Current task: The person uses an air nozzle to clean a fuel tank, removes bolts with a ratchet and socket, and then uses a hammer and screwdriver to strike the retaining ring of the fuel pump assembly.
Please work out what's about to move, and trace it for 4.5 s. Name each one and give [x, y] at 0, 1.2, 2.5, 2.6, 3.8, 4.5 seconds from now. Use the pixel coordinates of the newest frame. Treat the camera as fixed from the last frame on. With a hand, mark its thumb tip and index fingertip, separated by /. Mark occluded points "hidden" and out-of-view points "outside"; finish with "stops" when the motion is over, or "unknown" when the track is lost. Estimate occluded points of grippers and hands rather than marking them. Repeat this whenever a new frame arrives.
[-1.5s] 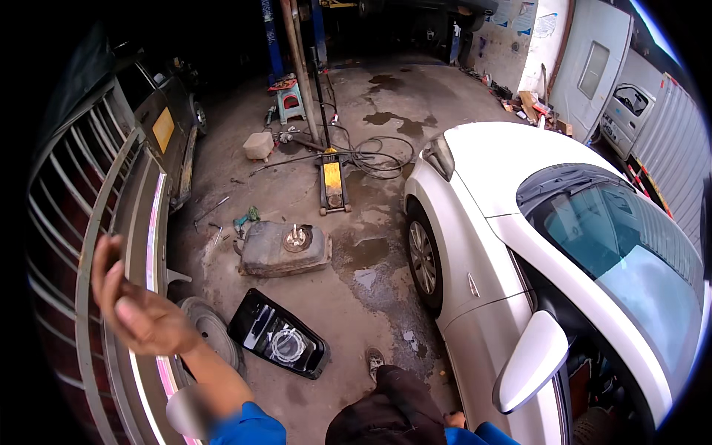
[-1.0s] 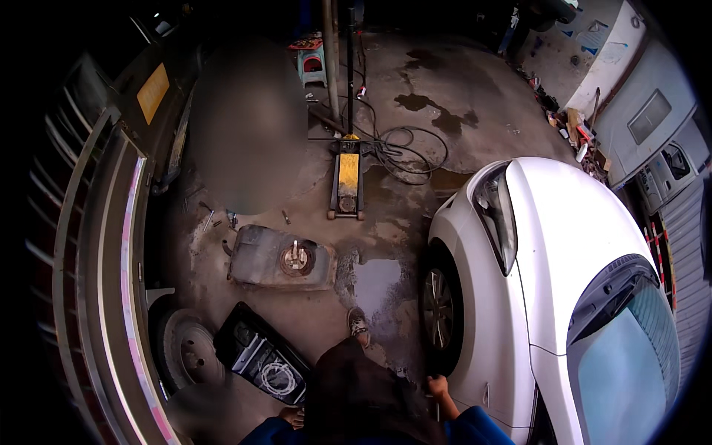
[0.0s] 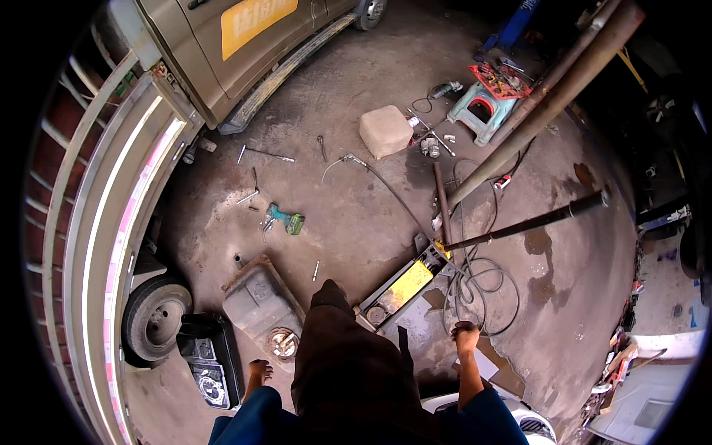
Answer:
metal air blow gun with hose: [350, 159] [357, 165] [323, 236] [326, 249] [257, 310] [254, 322]
left hand: [266, 362]/[267, 362] [339, 185]/[341, 185] [297, 265]/[301, 258] [296, 299]/[300, 288] [343, 387]/[348, 380] [309, 350]/[315, 344]
right hand: [460, 330]/[457, 325] [360, 172]/[362, 167] [328, 237]/[322, 236] [330, 250]/[322, 249] [252, 320]/[262, 318] [252, 330]/[262, 326]

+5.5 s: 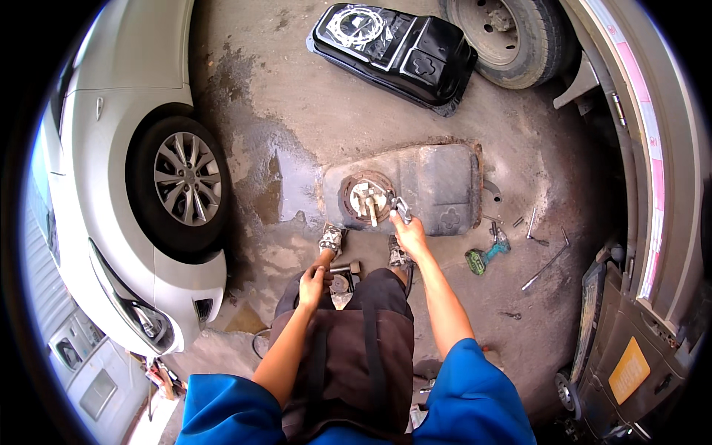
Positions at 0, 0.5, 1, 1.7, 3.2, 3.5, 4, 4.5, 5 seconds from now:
metal air blow gun with hose: [400, 208] [396, 205] [387, 237] [415, 240] [392, 208] [397, 207] [402, 202] [406, 210] [409, 207]
left hand: [320, 267]/[325, 269] [361, 316]/[361, 311] [376, 342]/[375, 337] [374, 363]/[373, 359] [371, 349]/[369, 345] [361, 350]/[361, 346] [358, 348]/[359, 345] [351, 348]/[353, 344] [349, 345]/[352, 341]
right hand: [391, 211]/[393, 225] [388, 209]/[392, 216] [382, 245]/[390, 244] [411, 249]/[414, 252] [390, 217]/[400, 220] [392, 213]/[401, 217] [397, 213]/[408, 218] stops

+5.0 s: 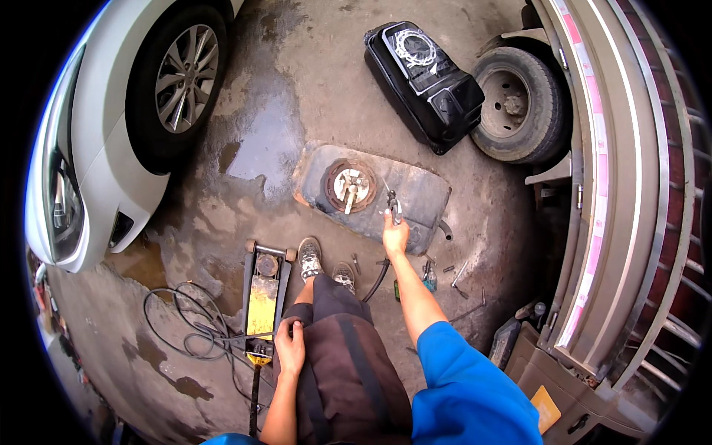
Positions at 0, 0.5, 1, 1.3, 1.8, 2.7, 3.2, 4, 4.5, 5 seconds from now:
metal air blow gun with hose: [394, 207] [388, 217] [378, 203] [375, 188] [323, 204] [347, 206] [356, 229] [379, 222] [368, 211] [375, 224]
left hand: [295, 323]/[297, 321] [303, 322]/[304, 321] [307, 321]/[308, 319] [303, 319]/[304, 316] [298, 323]/[299, 321] [307, 322]/[306, 316] [351, 368]/[329, 354] [316, 399]/[294, 382] [299, 402]/[278, 386] [287, 438]/[256, 421]
right hand: [386, 209]/[389, 219] [383, 220]/[386, 228] [373, 204]/[377, 212] [370, 191]/[375, 197] [322, 212]/[330, 212] [339, 211]/[348, 214] [351, 233]/[360, 235] [371, 229]/[381, 234] [361, 217]/[375, 222] [367, 228]/[386, 234]

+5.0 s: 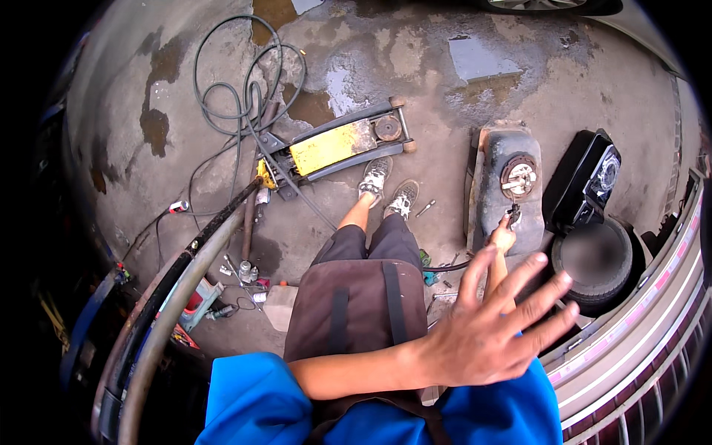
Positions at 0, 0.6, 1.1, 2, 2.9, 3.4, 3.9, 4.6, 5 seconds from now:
metal air blow gun with hose: [513, 216] [511, 213] [510, 219] [538, 202] [533, 190] [517, 194] [538, 190] [536, 206] [525, 218]
left hand: [540, 340]/[566, 301] [515, 305]/[521, 274] [538, 293]/[543, 261] [535, 282]/[538, 254] [515, 272]/[514, 247] [503, 255]/[500, 233] [508, 251]/[505, 233] [541, 264]/[543, 244] [539, 266]/[541, 245]
right hand: [510, 212]/[505, 228] [506, 212]/[500, 222] [506, 215]/[501, 224] [535, 201]/[527, 209] [527, 196]/[525, 203] [513, 202]/[517, 205] [531, 196]/[529, 201] [530, 209]/[525, 217] [519, 220]/[514, 226]

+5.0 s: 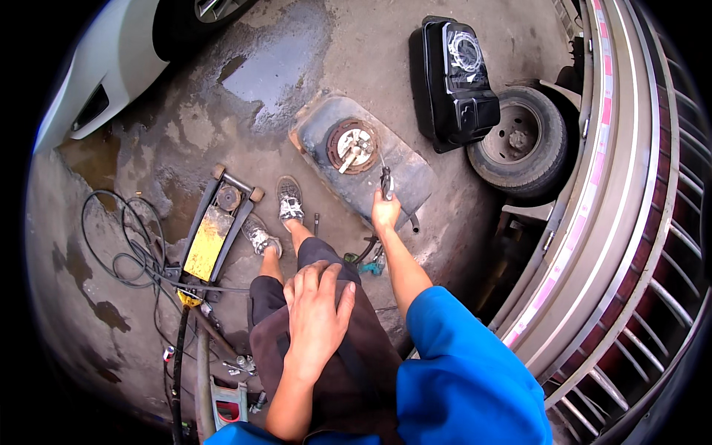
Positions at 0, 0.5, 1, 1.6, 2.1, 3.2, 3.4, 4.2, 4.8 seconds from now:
metal air blow gun with hose: [386, 182] [379, 197] [378, 198] [367, 201] [369, 194] [370, 179] [369, 181] [352, 187] [373, 197]
left hand: [348, 289]/[336, 267] [339, 304]/[327, 282] [324, 309]/[312, 288] [327, 313]/[316, 292] [326, 316]/[314, 295] [303, 324]/[290, 304] [297, 325]/[283, 306] [302, 320]/[289, 301] [335, 317]/[322, 298]
right hand: [379, 191]/[381, 198] [371, 200]/[376, 206] [370, 200]/[375, 205] [359, 207]/[361, 213] [362, 202]/[366, 209] [365, 189]/[370, 198] [357, 187]/[364, 195] [340, 194]/[353, 199] [364, 205]/[366, 213]

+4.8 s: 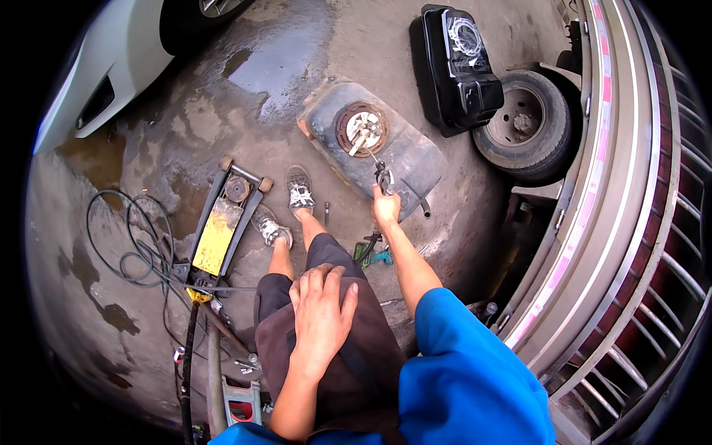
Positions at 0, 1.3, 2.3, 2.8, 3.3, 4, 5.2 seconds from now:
metal air blow gun with hose: [384, 178] [361, 185] [387, 191] [402, 158] [389, 131] [365, 144] [397, 173]
right hand: [376, 187]/[377, 195] [358, 199]/[368, 194] [383, 196]/[385, 202] [393, 164]/[391, 174] [383, 139]/[388, 146] [366, 163]/[374, 159] [393, 176]/[393, 181]

